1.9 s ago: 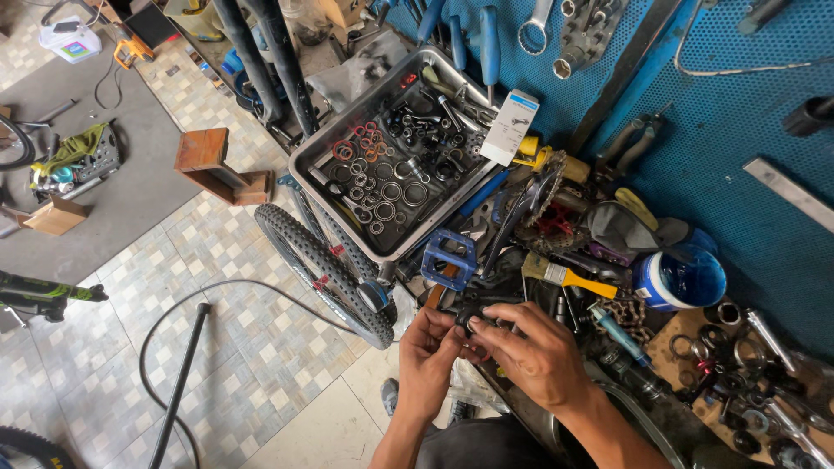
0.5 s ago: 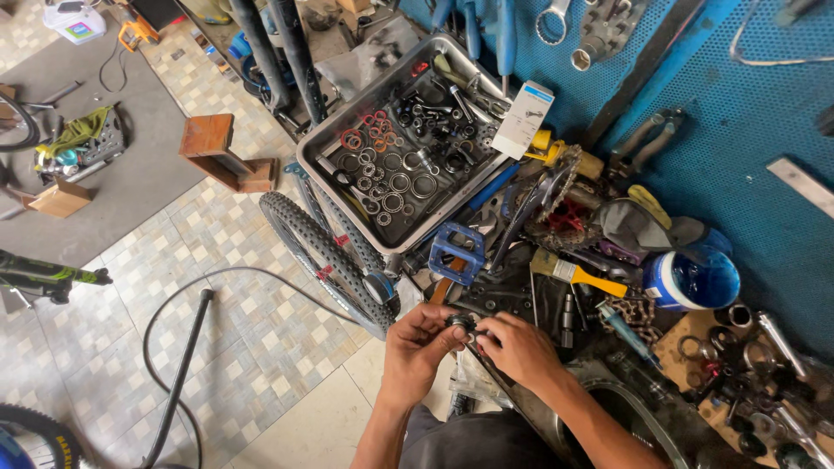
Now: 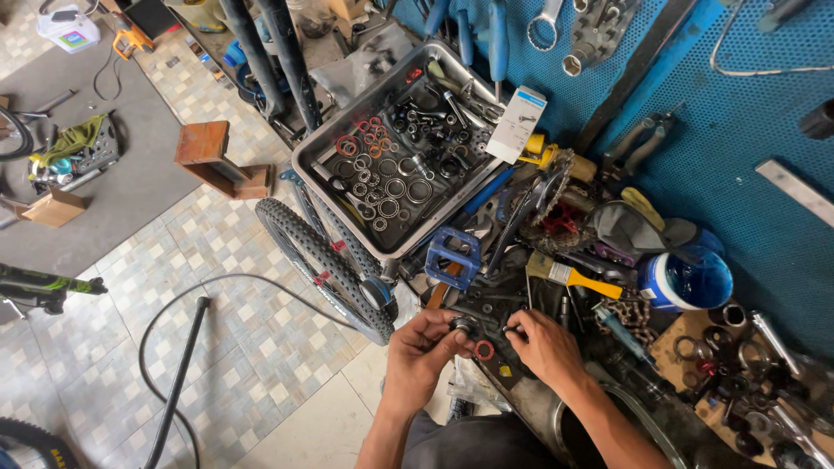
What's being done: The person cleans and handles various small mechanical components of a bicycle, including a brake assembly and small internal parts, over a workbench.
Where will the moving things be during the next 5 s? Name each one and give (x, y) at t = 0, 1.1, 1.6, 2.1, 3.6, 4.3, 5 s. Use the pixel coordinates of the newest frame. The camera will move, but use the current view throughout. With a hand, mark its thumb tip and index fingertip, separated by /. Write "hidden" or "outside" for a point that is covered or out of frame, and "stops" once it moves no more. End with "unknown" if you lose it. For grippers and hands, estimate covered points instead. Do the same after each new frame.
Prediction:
small black toothed pulley wheel: (463, 327) (494, 354) (493, 356) (500, 346) (489, 354) (498, 371) (509, 378)
small silver pulley cap: hidden (516, 333) (503, 357) hidden (487, 358) (500, 374) (505, 379)
left hand: (460, 335)/(461, 320) (489, 379)/(486, 368) (492, 377)/(480, 390) (490, 371)/(479, 387) (494, 367)/(485, 346) (504, 383)/(500, 357) (503, 382)/(502, 367)
right hand: (509, 334)/(515, 325) (531, 344)/(521, 323) (516, 366)/(508, 350) (503, 354)/(499, 332) (512, 368)/(509, 348) (513, 460)/(495, 351) (497, 404)/(511, 367)

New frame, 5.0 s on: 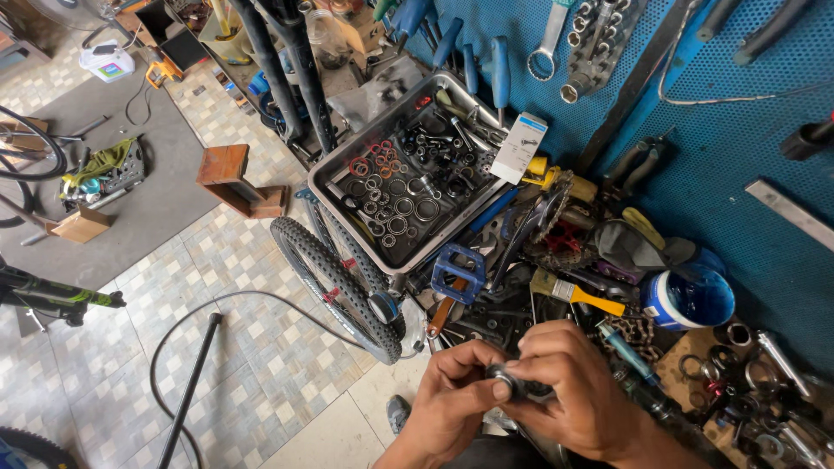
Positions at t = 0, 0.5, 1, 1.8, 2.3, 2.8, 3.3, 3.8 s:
small black toothed pulley wheel: (507, 382) (522, 380) (496, 365) (502, 364) (503, 365) (518, 365) (516, 363) (503, 367)
left hand: (501, 387)/(500, 372) (514, 394)/(511, 370) (502, 377)/(494, 359) (507, 372)/(501, 348) (510, 371)/(503, 344) (515, 374)/(511, 351) (515, 377)/(507, 353) (511, 372)/(504, 348)
right hand: (495, 408)/(507, 369) (529, 452)/(523, 348) (516, 459)/(511, 360) (514, 454)/(516, 350) (519, 457)/(527, 365) (533, 457)/(524, 347) (591, 447)/(531, 352) (519, 460)/(514, 369)

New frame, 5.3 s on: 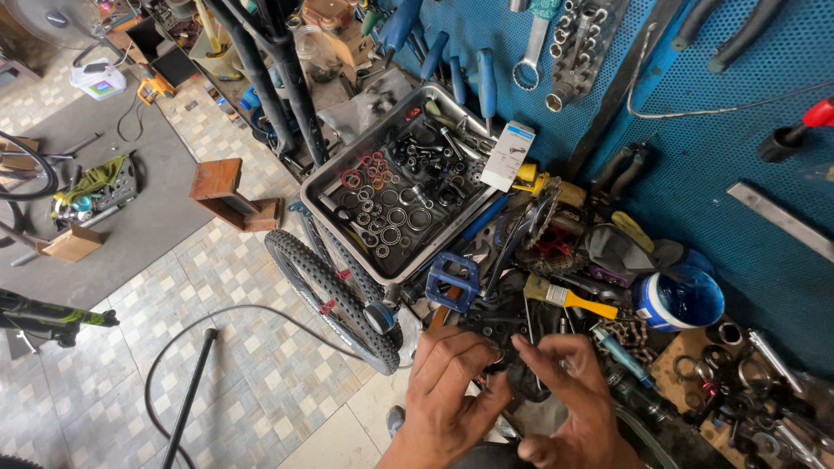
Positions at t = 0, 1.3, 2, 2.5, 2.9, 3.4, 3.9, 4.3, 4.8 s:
small black toothed pulley wheel: (495, 367) (515, 359) (510, 360) (515, 363) (517, 356) (516, 355) (529, 366) (526, 355) (531, 351)
left hand: (505, 373)/(494, 353) (509, 380)/(506, 356) (514, 372)/(505, 354) (513, 370)/(508, 355) (508, 374)/(505, 350) (512, 371)/(507, 348) (520, 378)/(521, 358) (517, 382)/(518, 349) (521, 368)/(522, 338)
right hand: (528, 452)/(521, 345) (517, 379)/(510, 357) (524, 360)/(503, 349) (533, 340)/(500, 350) (511, 374)/(530, 346) (531, 362)/(517, 342) (539, 351)/(513, 342) (524, 377)/(536, 345) (540, 357)/(536, 338)

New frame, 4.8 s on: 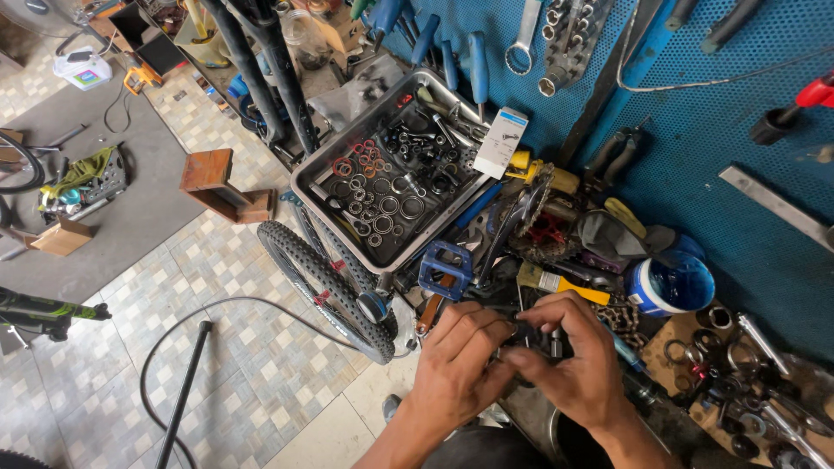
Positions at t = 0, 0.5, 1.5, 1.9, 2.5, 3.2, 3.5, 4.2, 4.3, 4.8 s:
small black toothed pulley wheel: (519, 337) (495, 323) hidden hidden hidden (508, 330) (524, 363) (481, 338) (477, 337) (487, 334)
yellow-handled paintbrush: (562, 285) (562, 285) (561, 285) (562, 292) (575, 319) (596, 329) (590, 324) stops
left hand: (508, 355)/(508, 325) (496, 330)/(483, 315) (492, 349)/(484, 340) (492, 347)/(481, 333) (489, 340)/(475, 338) (503, 329)/(498, 325) (516, 351)/(509, 351) (477, 343)/(468, 341) (472, 341)/(466, 332) (477, 345)/(489, 312)
right hand: (527, 343)/(523, 324) (550, 308)/(514, 316) (588, 308)/(594, 293) (577, 310)/(583, 294) (564, 316)/(574, 301) (526, 326)/(532, 316) (573, 332)/(580, 311) (663, 319)/(682, 306) (659, 319)/(684, 302) (550, 368)/(533, 330)

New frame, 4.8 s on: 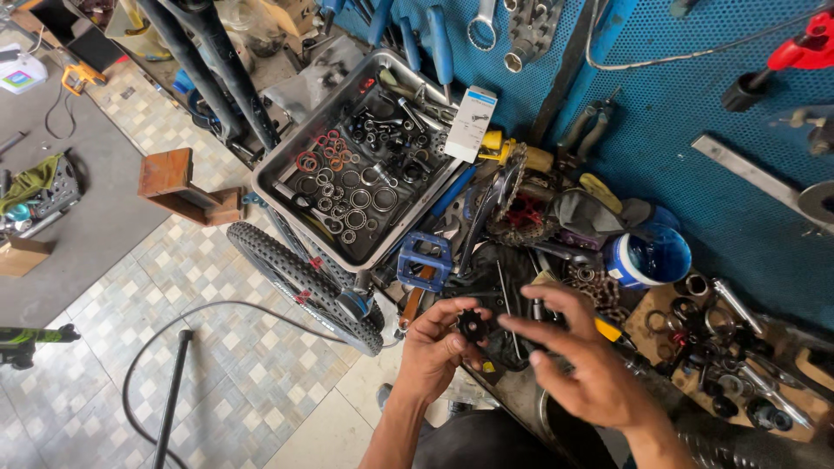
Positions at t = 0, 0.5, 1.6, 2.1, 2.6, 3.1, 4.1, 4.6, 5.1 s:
small black toothed pulley wheel: (470, 324) (468, 324) (406, 329) (422, 329) (442, 324) (445, 314) (451, 305) stops
left hand: (460, 337)/(471, 302) (466, 344)/(469, 305) (394, 338)/(403, 308) (416, 341)/(418, 315) (431, 332)/(437, 316) (436, 321)/(438, 311) (449, 317)/(449, 306) stops
right hand: (536, 355)/(516, 319) (514, 367)/(475, 336) (643, 282)/(647, 295) (469, 309)/(468, 297) (458, 322)/(451, 316) (471, 320)/(454, 310) (461, 318)/(464, 307) (460, 313)/(466, 303) (455, 313)/(463, 305)

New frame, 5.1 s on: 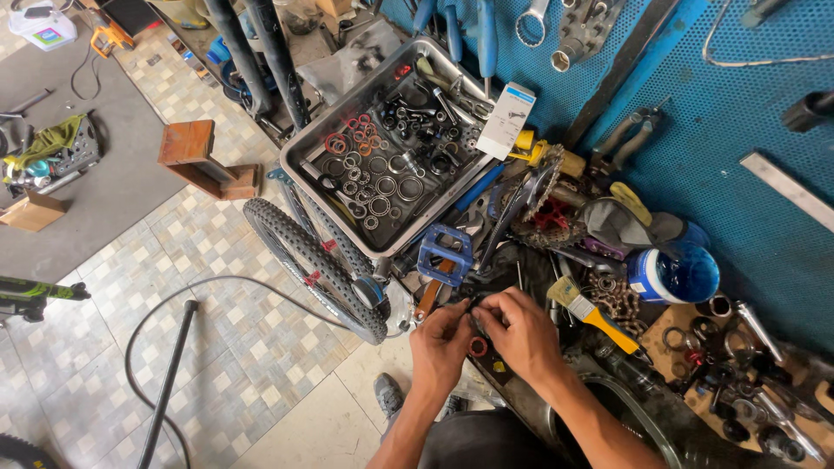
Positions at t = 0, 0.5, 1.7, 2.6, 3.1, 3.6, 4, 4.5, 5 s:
small black toothed pulley wheel: (470, 306) (459, 310) (435, 307) (437, 317) (440, 317) (452, 334) (459, 350) (446, 348) (452, 344)
small silver pulley cap: (461, 339) (461, 339) (461, 339) hidden hidden (457, 336) (461, 353) (446, 349) (452, 345)
left hand: (466, 320)/(464, 306) (455, 315)/(460, 308) (425, 315)/(431, 307) (425, 323)/(431, 317) (428, 324)/(434, 317) (444, 339)/(451, 334) (452, 362)/(456, 356) (445, 350)/(447, 349) (452, 347)/(454, 344)
right hand: (477, 313)/(485, 306) (470, 320)/(469, 305) (467, 335)/(467, 319) (465, 345)/(457, 325) (465, 339)/(468, 333) (456, 342)/(469, 336) (459, 362)/(470, 352) (510, 282)/(517, 264) (515, 281)/(522, 272)

